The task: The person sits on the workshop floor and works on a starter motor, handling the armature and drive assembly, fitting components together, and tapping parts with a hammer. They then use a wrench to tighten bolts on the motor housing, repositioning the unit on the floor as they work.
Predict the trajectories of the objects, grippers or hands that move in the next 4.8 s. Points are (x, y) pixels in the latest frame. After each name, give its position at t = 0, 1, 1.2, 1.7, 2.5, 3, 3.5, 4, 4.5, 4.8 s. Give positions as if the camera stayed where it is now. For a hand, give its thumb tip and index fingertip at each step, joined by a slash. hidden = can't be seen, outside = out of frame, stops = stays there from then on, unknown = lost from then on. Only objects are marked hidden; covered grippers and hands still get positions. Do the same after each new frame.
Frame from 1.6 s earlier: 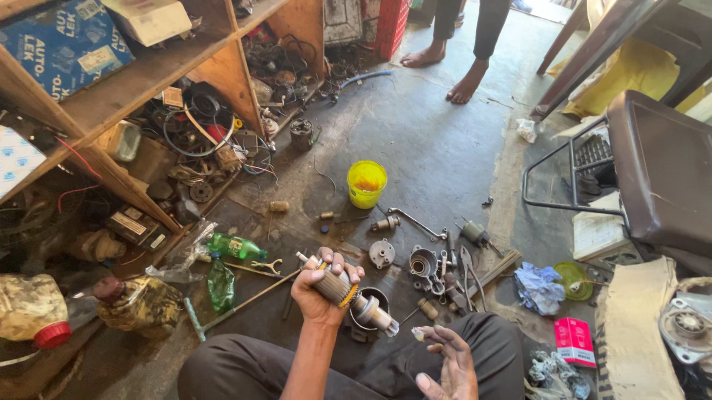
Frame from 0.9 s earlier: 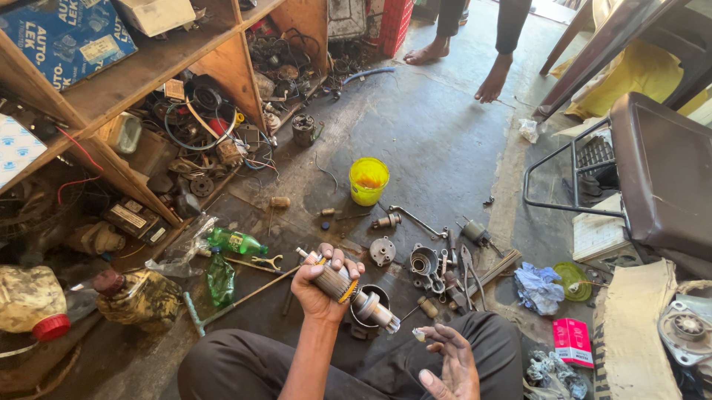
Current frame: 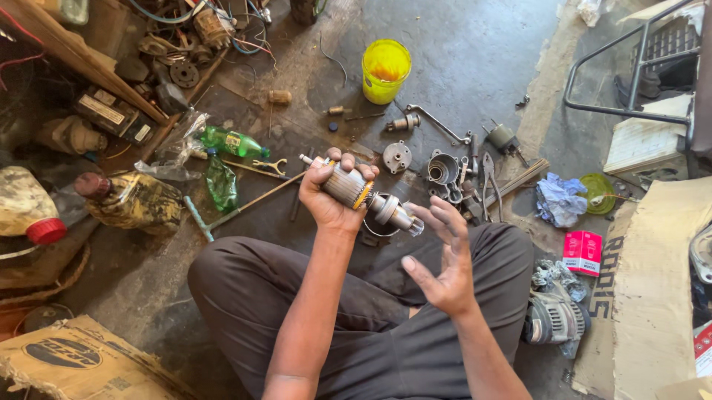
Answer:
starter armature with pinion drive: (358, 193) (361, 194) (363, 194) (367, 197) (366, 205) (373, 199) (380, 203) (375, 204) stops
left hand: (328, 169)/(336, 155) (330, 171)/(340, 154) (331, 173)/(343, 157) (336, 177)/(348, 159) (327, 184)/(348, 166) (337, 156)/(351, 166) (360, 170)/(366, 164) (349, 175)/(363, 167) stops
right hand: (403, 263)/(437, 208) (402, 270)/(408, 236) (411, 265)/(433, 221) (415, 280)/(436, 227) (462, 258)/(455, 208) (509, 249)/(502, 209) (495, 284)/(485, 230) (450, 279)/(469, 225) (404, 299)/(408, 259) (474, 261)/(443, 220)

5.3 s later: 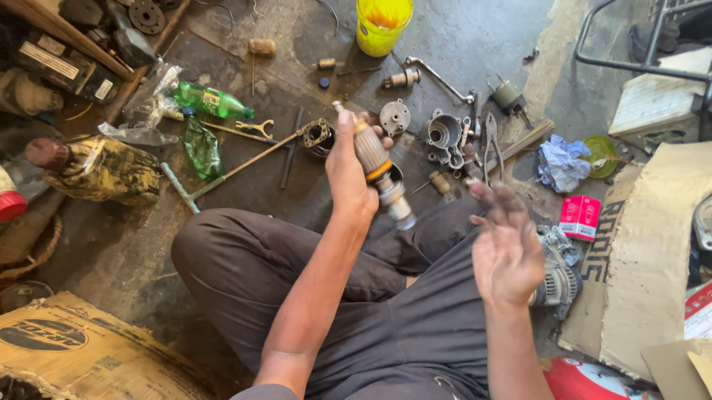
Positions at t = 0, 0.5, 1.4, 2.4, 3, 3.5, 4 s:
starter armature with pinion drive: (375, 162) (374, 173) (380, 166) (380, 184) (367, 180) (325, 172) (343, 174)
left hand: (342, 117)/(366, 121) (346, 140)/(364, 129) (349, 115)/(362, 116) (347, 143)/(367, 142) (335, 144)/(353, 142) (285, 139)/(307, 144) (306, 140)/(328, 140)
right hand: (533, 224)/(501, 184) (473, 280)/(475, 211) (510, 237)/(505, 189) (445, 295)/(446, 235) (425, 275)/(433, 218) (546, 236)/(557, 228) (544, 160)/(548, 155)

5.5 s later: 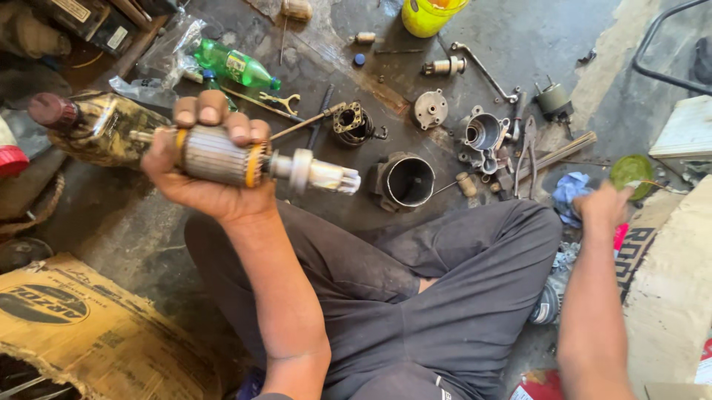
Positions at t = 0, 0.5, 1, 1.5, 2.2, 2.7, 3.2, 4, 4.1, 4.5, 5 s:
starter armature with pinion drive: (239, 161) (350, 170) (350, 188) (298, 171) (291, 165) (273, 157) (347, 162) (450, 169) (444, 169) (443, 174) (438, 180)
aluminium drive-end housing: (484, 137) (492, 130) (420, 185) (424, 182) (424, 182) (424, 182) (424, 182) hidden hidden hidden hidden
forked shift lever: (281, 102) (281, 102) (281, 102) (281, 102) (281, 102) (340, 128) (433, 167) hidden hidden hidden hidden
left hand: (157, 139)/(193, 129) (335, 149)/(330, 127) (346, 173)/(334, 149) (280, 156)/(269, 139) (272, 160)/(262, 147) (253, 150)/(242, 133) (331, 136)/(333, 123) (477, 177)/(464, 162) (470, 177)/(456, 160) (468, 179)/(452, 164) (461, 182)/(446, 168)
right hand: (578, 195)/(603, 179) (486, 152)/(509, 136) (437, 201)/(439, 172) (518, 166)/(528, 149) (436, 125)/(435, 109) (271, 109)/(272, 109) (460, 171)/(481, 158) (450, 196)/(462, 176) (445, 195)/(454, 176) (444, 196)/(454, 178) (447, 202)/(455, 175)

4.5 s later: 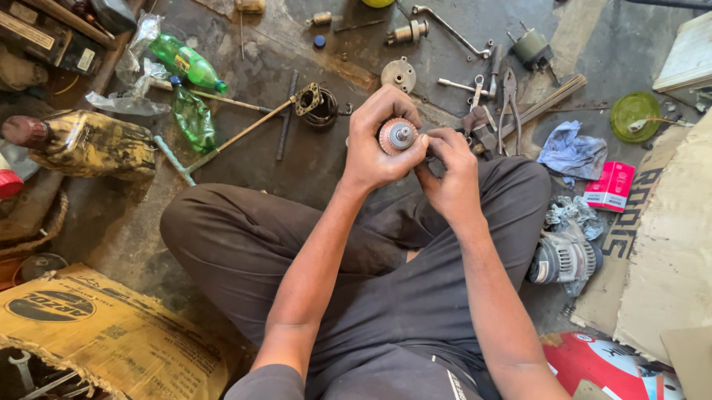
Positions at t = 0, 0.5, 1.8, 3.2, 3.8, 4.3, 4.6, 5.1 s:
starter armature with pinion drive: (398, 137) (400, 143) (400, 142) (390, 152) (397, 151) (387, 153) (383, 149) (389, 150)
left hand: (424, 138)/(406, 125) (420, 143)/(403, 131) (425, 146)/(408, 128) (405, 185)/(380, 111) (402, 180)/(385, 115) (401, 179)/(385, 116) (393, 176)/(379, 112) (336, 192)/(296, 133)
right hand: (417, 162)/(422, 142) (421, 168)/(423, 138) (431, 157)/(437, 129) (435, 165)/(426, 158) (430, 165)/(425, 162) (430, 167)/(423, 165) (424, 169)/(418, 161) (569, 157)/(575, 153)

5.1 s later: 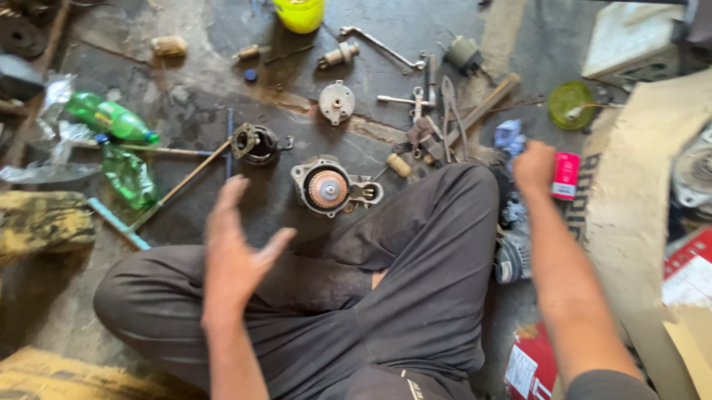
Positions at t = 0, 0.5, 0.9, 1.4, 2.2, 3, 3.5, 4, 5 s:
blue rag: (511, 139) (526, 150) stops
small metal solenoid plunger: (248, 52) (248, 52) (248, 52) (308, 129) (424, 275) (414, 201) (376, 185) (384, 186) (391, 185)
small pink carton: (564, 176) (575, 166) (564, 175) stops
left hand: (289, 232)/(236, 181) (180, 257)/(129, 252) (245, 71)/(239, 56) (270, 26)/(262, 42) (420, 270)/(411, 276) (357, 228)/(362, 222) (375, 230)/(385, 225) (388, 226)/(398, 222) (378, 191)/(401, 184)
right hand: (520, 150)/(525, 145) (524, 161)/(553, 144) (503, 201)/(516, 194) (463, 210)/(482, 186) (428, 272)/(431, 274) (419, 208)/(419, 190) (390, 200)/(378, 181) (390, 197)/(378, 181) (394, 191)/(389, 173)

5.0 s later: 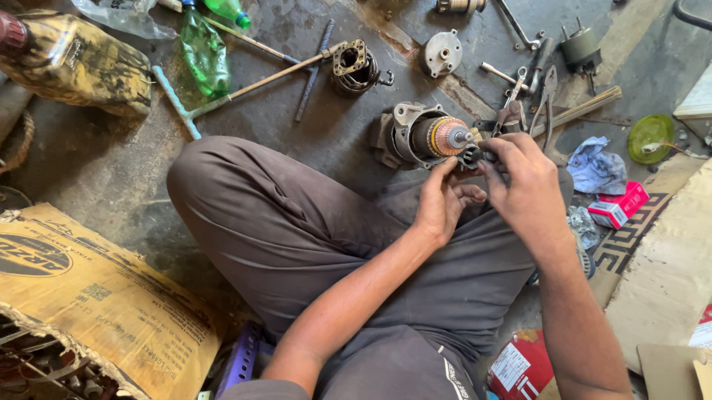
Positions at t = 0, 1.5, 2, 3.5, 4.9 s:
left hand: (447, 161)/(471, 161) (438, 161)/(449, 158) (435, 161)/(447, 159) (334, 131)/(333, 42) (361, 97)/(363, 51)
right hand: (483, 163)/(488, 143) (473, 171)/(463, 158) (468, 168)/(461, 159) (512, 122)/(515, 116) (493, 64)/(512, 47)

